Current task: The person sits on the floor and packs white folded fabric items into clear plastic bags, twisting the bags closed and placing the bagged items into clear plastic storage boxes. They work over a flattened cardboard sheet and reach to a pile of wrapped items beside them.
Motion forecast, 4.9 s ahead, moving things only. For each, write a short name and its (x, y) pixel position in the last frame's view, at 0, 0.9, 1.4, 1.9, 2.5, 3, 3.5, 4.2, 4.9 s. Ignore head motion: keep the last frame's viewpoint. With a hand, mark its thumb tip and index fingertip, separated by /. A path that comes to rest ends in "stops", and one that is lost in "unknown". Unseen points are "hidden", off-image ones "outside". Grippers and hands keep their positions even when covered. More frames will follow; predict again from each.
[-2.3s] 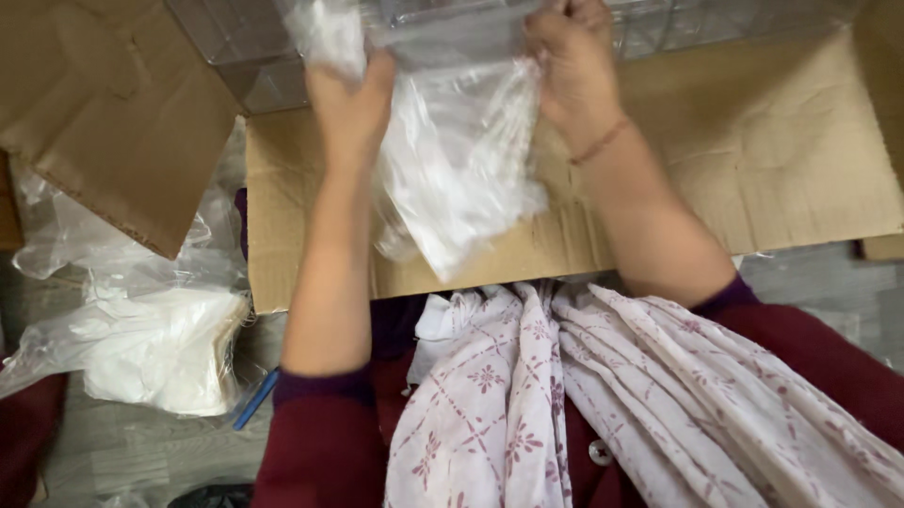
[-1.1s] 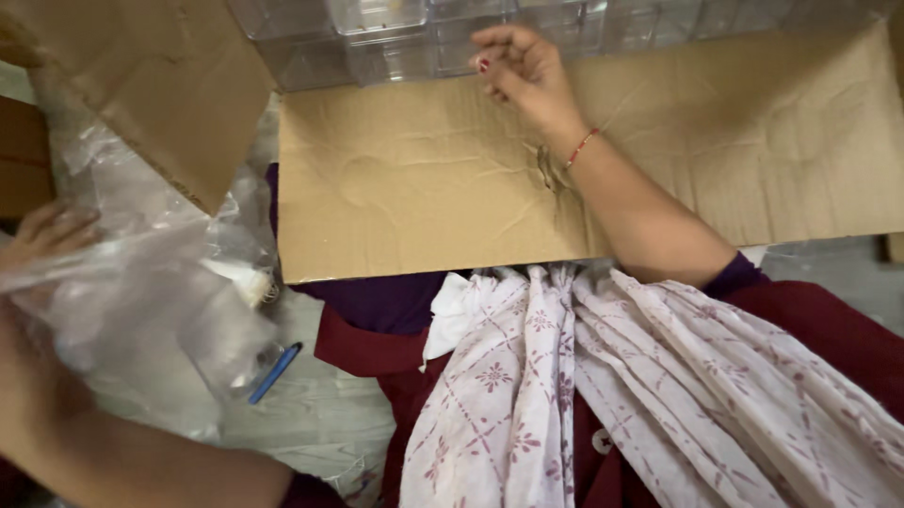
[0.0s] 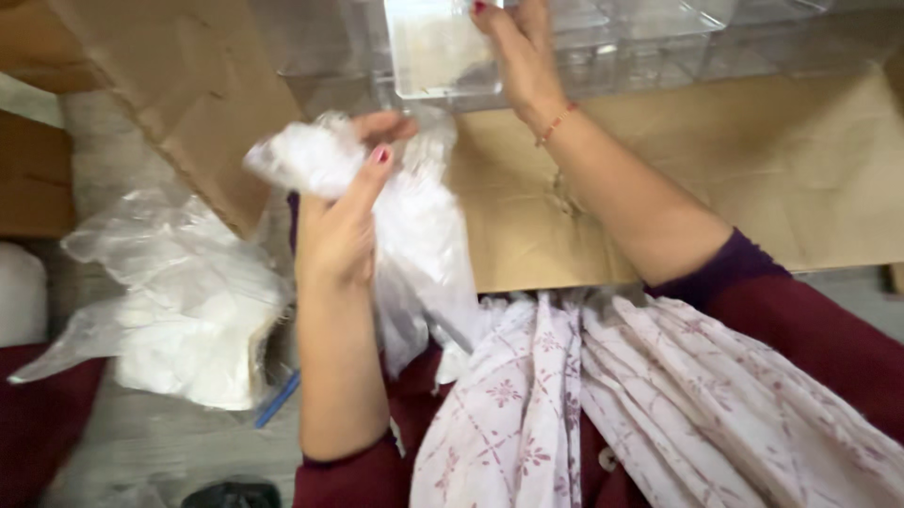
bunch of clear plastic bags: (388, 212) (447, 204) (456, 202) (459, 194) (461, 185) (283, 255) (49, 291) (151, 324) (492, 186)
clear plastic box: (442, 47) (482, 69) (482, 69) (482, 69) (487, 157) (354, 347) (208, 282) hidden hidden
clear plastic box: hidden hidden hidden hidden hidden hidden (415, 34) (473, 89) (484, 67)
left hand: (384, 157)/(384, 125) (438, 125)/(400, 107) (450, 134)/(436, 113) (391, 143)/(397, 131) (404, 129)/(396, 105) (190, 271)/(208, 261) (71, 265)/(90, 260) (101, 286)/(63, 255) (443, 88)/(441, 48)
right hand: (471, 20)/(483, 3) (487, 107)/(486, 96) (529, 77)/(516, 109) (555, 62)/(563, 63) (525, 72)/(492, 65) (438, 57)/(441, 35) (430, 23)/(444, 20) (491, 115)/(523, 29) (524, 67)/(529, 64)

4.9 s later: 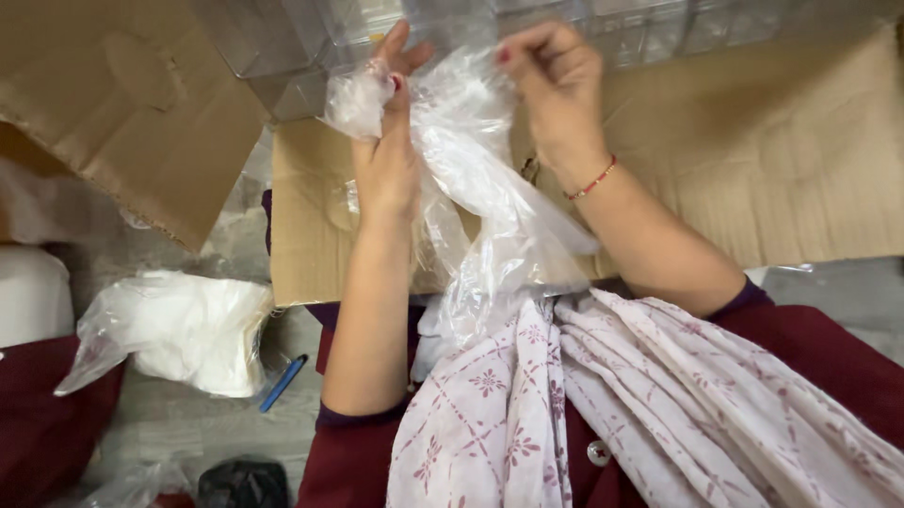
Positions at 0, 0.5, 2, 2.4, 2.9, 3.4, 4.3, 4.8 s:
bunch of clear plastic bags: (466, 176) (467, 187) (477, 191) (477, 182) (475, 200) (450, 185) (412, 225) (156, 268)
clear plastic box: (449, 35) (449, 35) (449, 35) (449, 35) (449, 35) (457, 80) (400, 297) (242, 304)
left hand: (403, 80)/(404, 35) (442, 114)/(413, 92) (440, 108)/(420, 86) (437, 100)/(432, 85) (402, 118)/(435, 129) (388, 82)/(372, 62) (335, 133)/(343, 118) (99, 254)/(91, 246)
right hand: (493, 49)/(501, 44) (490, 80)/(496, 80) (501, 69)/(501, 68) (511, 67)/(509, 65) (511, 64)/(505, 87) (525, 23)/(534, 31) (432, 141)/(412, 191) unknown

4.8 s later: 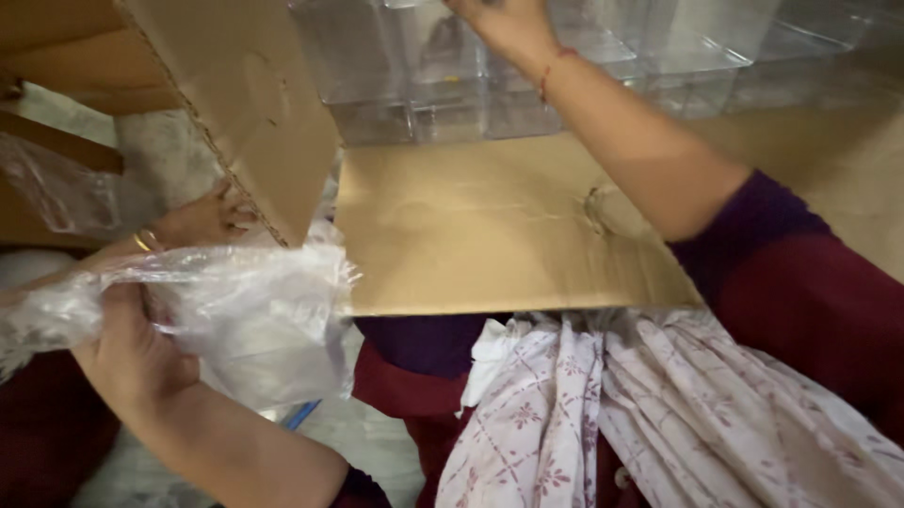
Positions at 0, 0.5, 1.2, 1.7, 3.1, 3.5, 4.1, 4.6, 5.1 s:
bunch of clear plastic bags: (184, 296) (182, 295) (487, 178) (507, 179) (499, 182) (513, 225) (273, 327) (120, 288) (280, 286)
clear plastic box: hidden hidden (425, 71) (425, 71) (500, 110) (513, 187) (364, 371) (230, 301) hidden
left hand: (130, 279)/(124, 270) (178, 267)/(173, 257) (509, 144)/(514, 103) (513, 140)/(484, 101) (436, 101)/(413, 116) (439, 154)/(454, 134) (189, 306)/(211, 296) (147, 295)/(155, 285) (322, 272)/(305, 232)

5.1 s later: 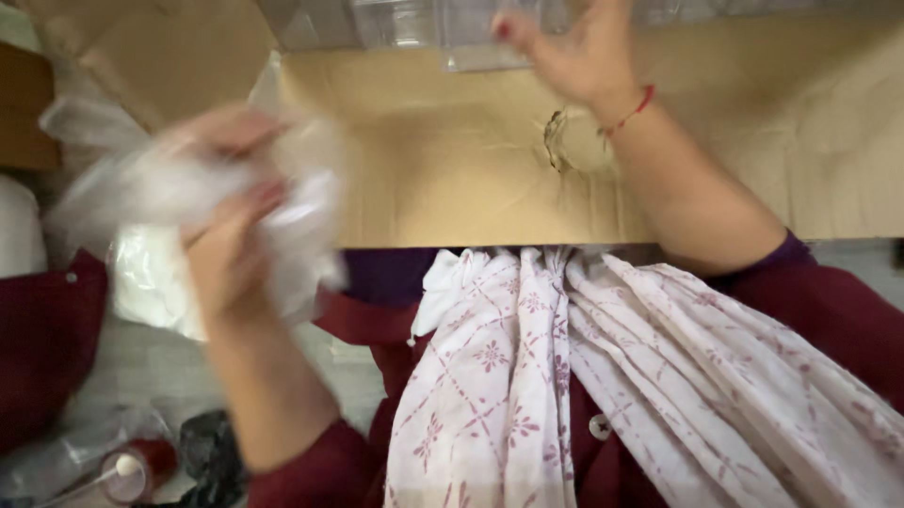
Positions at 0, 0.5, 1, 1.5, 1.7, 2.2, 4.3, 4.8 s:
bunch of clear plastic bags: (212, 198) (387, 79) (477, 104) (493, 115) (495, 124) (486, 135) (101, 241) (95, 276)
clear plastic box: (494, 31) (476, 1) (476, 1) (476, 1) (476, 1) (476, 1) (218, 226) (202, 202)
left hand: (260, 184)/(236, 137) outside (425, 21)/outside (476, 60)/(452, 35) (487, 71)/(462, 32) (453, 65)/(430, 44) (156, 196)/(160, 217) (143, 232)/(105, 206)
right hand: (481, 60)/outside (442, 180)/(437, 137) (525, 28)/(535, 16) (533, 13)/(535, 35) (534, 14)/(532, 18) (532, 16)/(539, 28) unknown

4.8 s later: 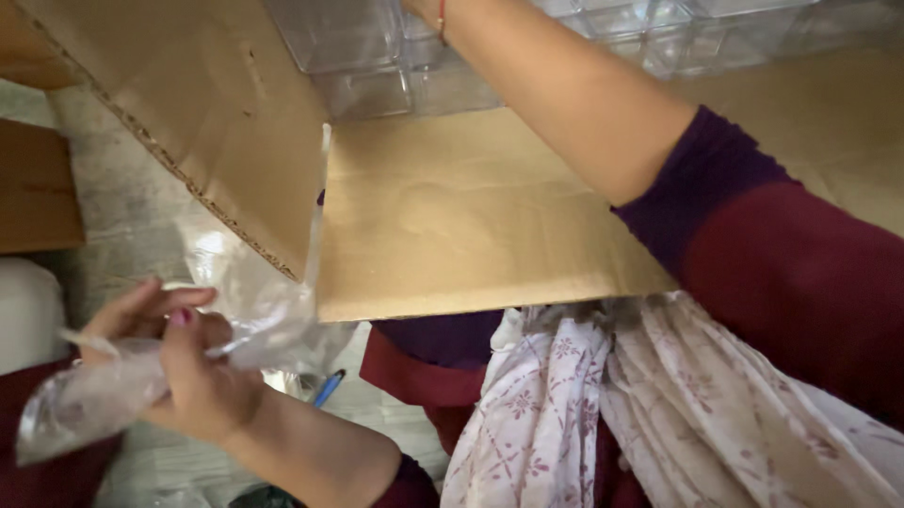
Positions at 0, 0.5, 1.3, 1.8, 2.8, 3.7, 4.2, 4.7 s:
bunch of clear plastic bags: (141, 374) (339, 269) (461, 174) (471, 179) (512, 181) (509, 199) (507, 194) (506, 237)
clear plastic box: hidden (465, 52) (532, 98) stops
left hand: (187, 316)/(148, 294) (370, 243)/(377, 187) (487, 141)/(459, 83) (489, 136)/(451, 103) (506, 143)/(476, 107) (493, 148)/(474, 120) (474, 141)/(473, 125) (418, 182)/(442, 189)

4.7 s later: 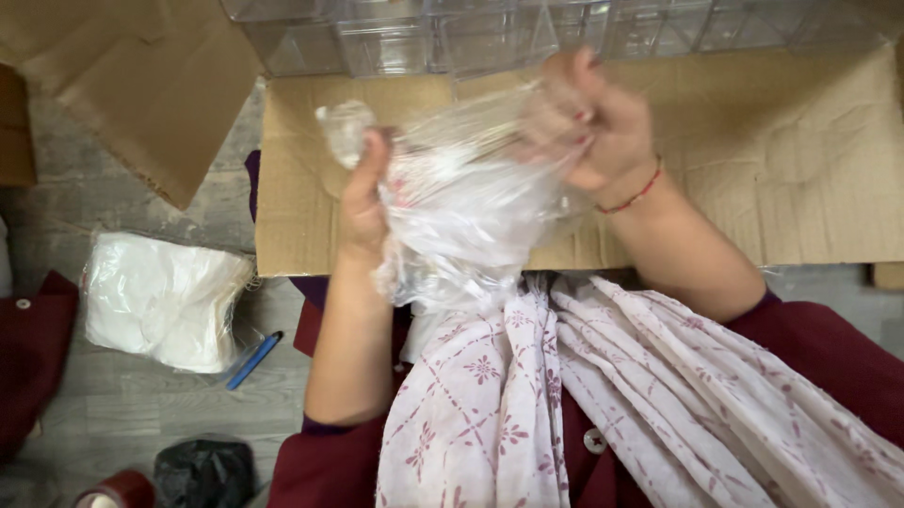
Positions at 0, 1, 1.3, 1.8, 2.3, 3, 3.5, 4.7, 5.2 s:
bunch of clear plastic bags: (459, 198) (457, 176) (444, 251) (202, 311) (142, 314) (370, 211) (441, 138) (299, 161) (458, 143)
clear plastic box: (487, 35) (469, 134) (425, 192) (292, 356) (218, 211) stops
clear plastic box: hidden hidden hidden outside (366, 7) (471, 50) stops
left hand: (371, 133)/(398, 145) (381, 110)/(382, 85) (356, 127)/(361, 129) (148, 301)/(170, 302) (137, 233)/(149, 229) (322, 104)/(327, 81) (398, 84)/(385, 32) (294, 113)/(274, 102) (462, 124)/(458, 104)
right hand: (595, 49)/(595, 109) (523, 61)/(486, 49) (457, 140)/(444, 139) (350, 3)/outside unknown

